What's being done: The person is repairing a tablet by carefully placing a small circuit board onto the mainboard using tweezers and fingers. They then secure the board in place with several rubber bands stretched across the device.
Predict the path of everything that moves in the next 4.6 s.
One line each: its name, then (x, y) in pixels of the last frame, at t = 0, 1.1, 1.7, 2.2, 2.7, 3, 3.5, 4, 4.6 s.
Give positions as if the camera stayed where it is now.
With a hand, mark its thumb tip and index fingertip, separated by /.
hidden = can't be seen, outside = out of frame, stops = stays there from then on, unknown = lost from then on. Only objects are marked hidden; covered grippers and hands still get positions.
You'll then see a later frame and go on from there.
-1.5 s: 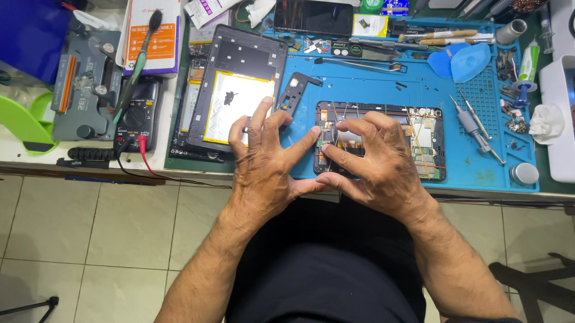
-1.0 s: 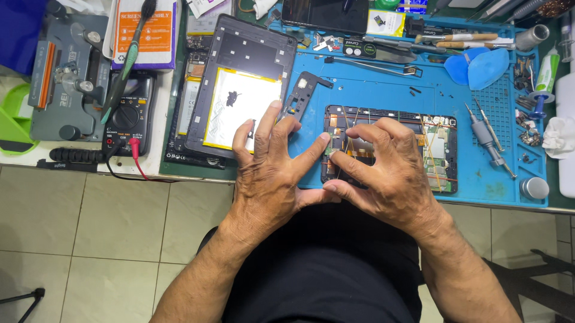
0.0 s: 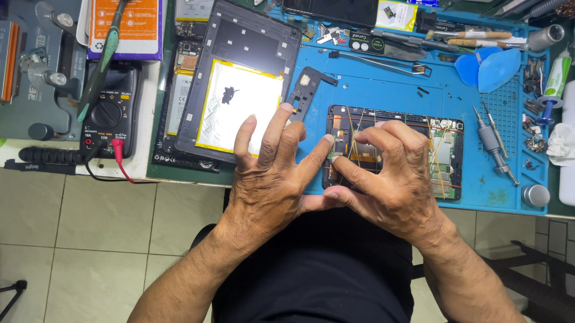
left hand: (344, 204)/(328, 137) (346, 198)/(325, 135) (353, 205)/(326, 138) (351, 210)/(330, 138) (351, 209)/(321, 132) (319, 154)/(281, 124) (325, 164)/(320, 158) stops
right hand: (328, 195)/(340, 159) (329, 191)/(337, 158) (344, 206)/(349, 167) (354, 170)/(363, 156) (349, 152)/(354, 136) (351, 144)/(354, 130) (342, 148)/(345, 137) (345, 150)/(343, 139) (354, 150)/(341, 139)

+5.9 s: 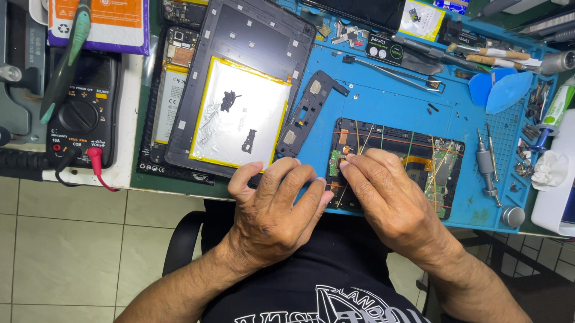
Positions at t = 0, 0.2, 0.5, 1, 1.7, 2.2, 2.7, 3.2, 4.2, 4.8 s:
left hand: (328, 188)/(319, 186) (328, 189)/(319, 188) (327, 190)/(319, 188) (328, 188)/(319, 186) (339, 188)/(333, 173) (353, 188)/(347, 166) (357, 189)/(345, 168) (344, 185)/(334, 170) (333, 182)/(330, 169) (331, 182)/(330, 170)
right hand: (359, 185)/(346, 164) (355, 182)/(345, 164) (354, 184)/(344, 165) (356, 179)/(347, 157) (355, 169)/(360, 148) (356, 172)/(368, 150) (365, 175)/(369, 152) (357, 186)/(354, 164) (339, 165)/(357, 172) (338, 163)/(356, 170)

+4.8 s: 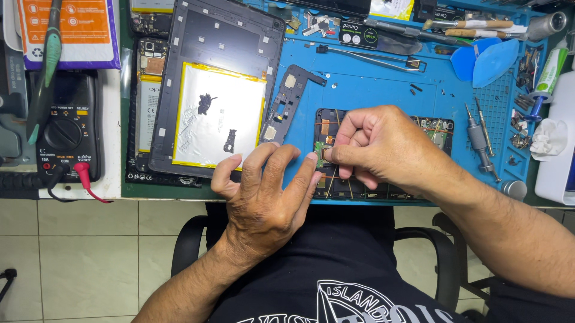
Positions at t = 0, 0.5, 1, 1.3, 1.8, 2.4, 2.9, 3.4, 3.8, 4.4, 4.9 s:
left hand: (314, 172)/(311, 160) (315, 171)/(315, 159) (317, 168)/(317, 156) (322, 169)/(322, 158) (321, 168)/(325, 158) (311, 168)/(326, 159) (325, 166)/(325, 158) (335, 180)/(327, 153) (346, 197)/(328, 150) (350, 209)/(330, 153) (348, 218)/(320, 154)
right hand: (323, 153)/(340, 158) (321, 153)/(340, 158) (323, 153)/(341, 158) (326, 154)/(341, 157) (329, 154)/(342, 157) (328, 156)/(342, 157) (334, 159)/(343, 159) (354, 152)/(367, 158) (404, 161)/(416, 169) (384, 163)/(380, 156) (349, 177)/(338, 157)

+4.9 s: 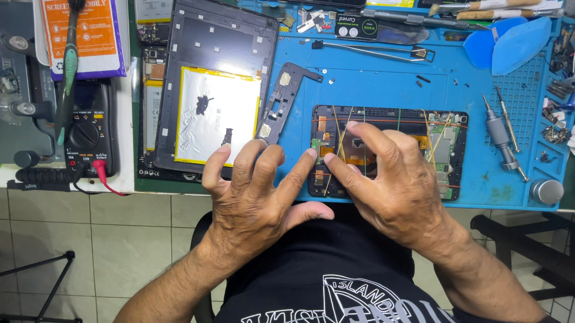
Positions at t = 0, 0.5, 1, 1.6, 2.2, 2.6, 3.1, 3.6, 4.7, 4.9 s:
black L-shaped plastic speaker bracket: (279, 100) (279, 100) (279, 100) (280, 100) (279, 104) (306, 137) (273, 109) (271, 104) (277, 108) (277, 108)
left hand: (336, 217)/(309, 152) (337, 213)/(317, 148) (344, 213)/(316, 151) (285, 131)/(252, 119) (284, 137)/(257, 123) (305, 168)/(281, 155) (275, 142)/(251, 130) (279, 131)/(251, 122) (353, 200)/(346, 193) (362, 204)/(358, 196)
right hand: (341, 175)/(329, 154) (353, 168)/(331, 154) (354, 173)/(331, 157) (397, 141)/(381, 132) (397, 142)/(379, 131) (363, 123)/(366, 95) (433, 109)/(436, 91) (565, 170)/(540, 145) (443, 204)/(447, 197) (433, 205)/(433, 195)

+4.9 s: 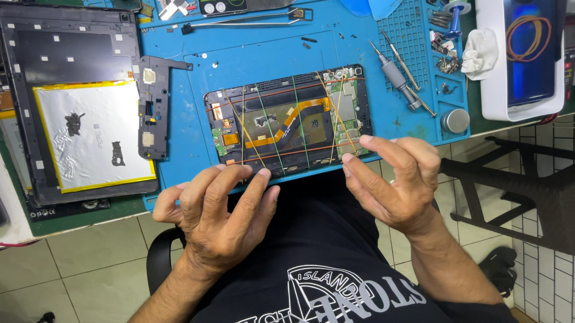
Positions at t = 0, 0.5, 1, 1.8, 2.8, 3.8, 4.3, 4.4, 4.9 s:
left hand: (273, 182)/(265, 175) (282, 185)/(277, 182) (302, 185)/(297, 183) (312, 183)/(309, 175) (328, 174)/(331, 160) (320, 173)/(327, 157) stops
right hand: (349, 164)/(345, 155) (344, 162)/(344, 157) (342, 153)/(344, 144) (344, 150)/(343, 146) (344, 150)/(342, 144) (349, 155)/(344, 146) (348, 156)/(340, 149) (351, 157)/(339, 149) (356, 153)/(340, 149)

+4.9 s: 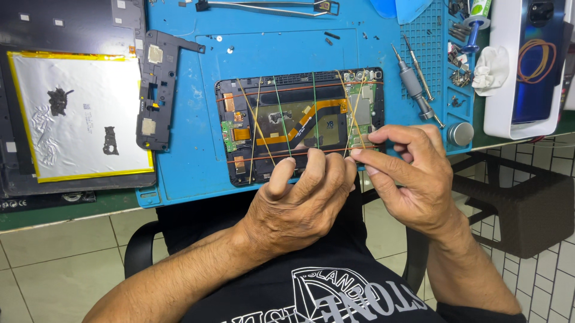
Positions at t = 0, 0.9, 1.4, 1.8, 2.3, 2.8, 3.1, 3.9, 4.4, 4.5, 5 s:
left hand: (339, 177)/(345, 158) (349, 175)/(349, 157) (350, 178)/(349, 157) (343, 178)/(349, 158) (340, 179)/(347, 158) (345, 175)/(347, 159) (345, 180)/(350, 158) (347, 183)/(350, 158) (345, 181)/(347, 158) (346, 185)/(348, 159) (345, 180)/(348, 159)
right hand: (371, 158)/(356, 153) (354, 155)/(369, 154) stops

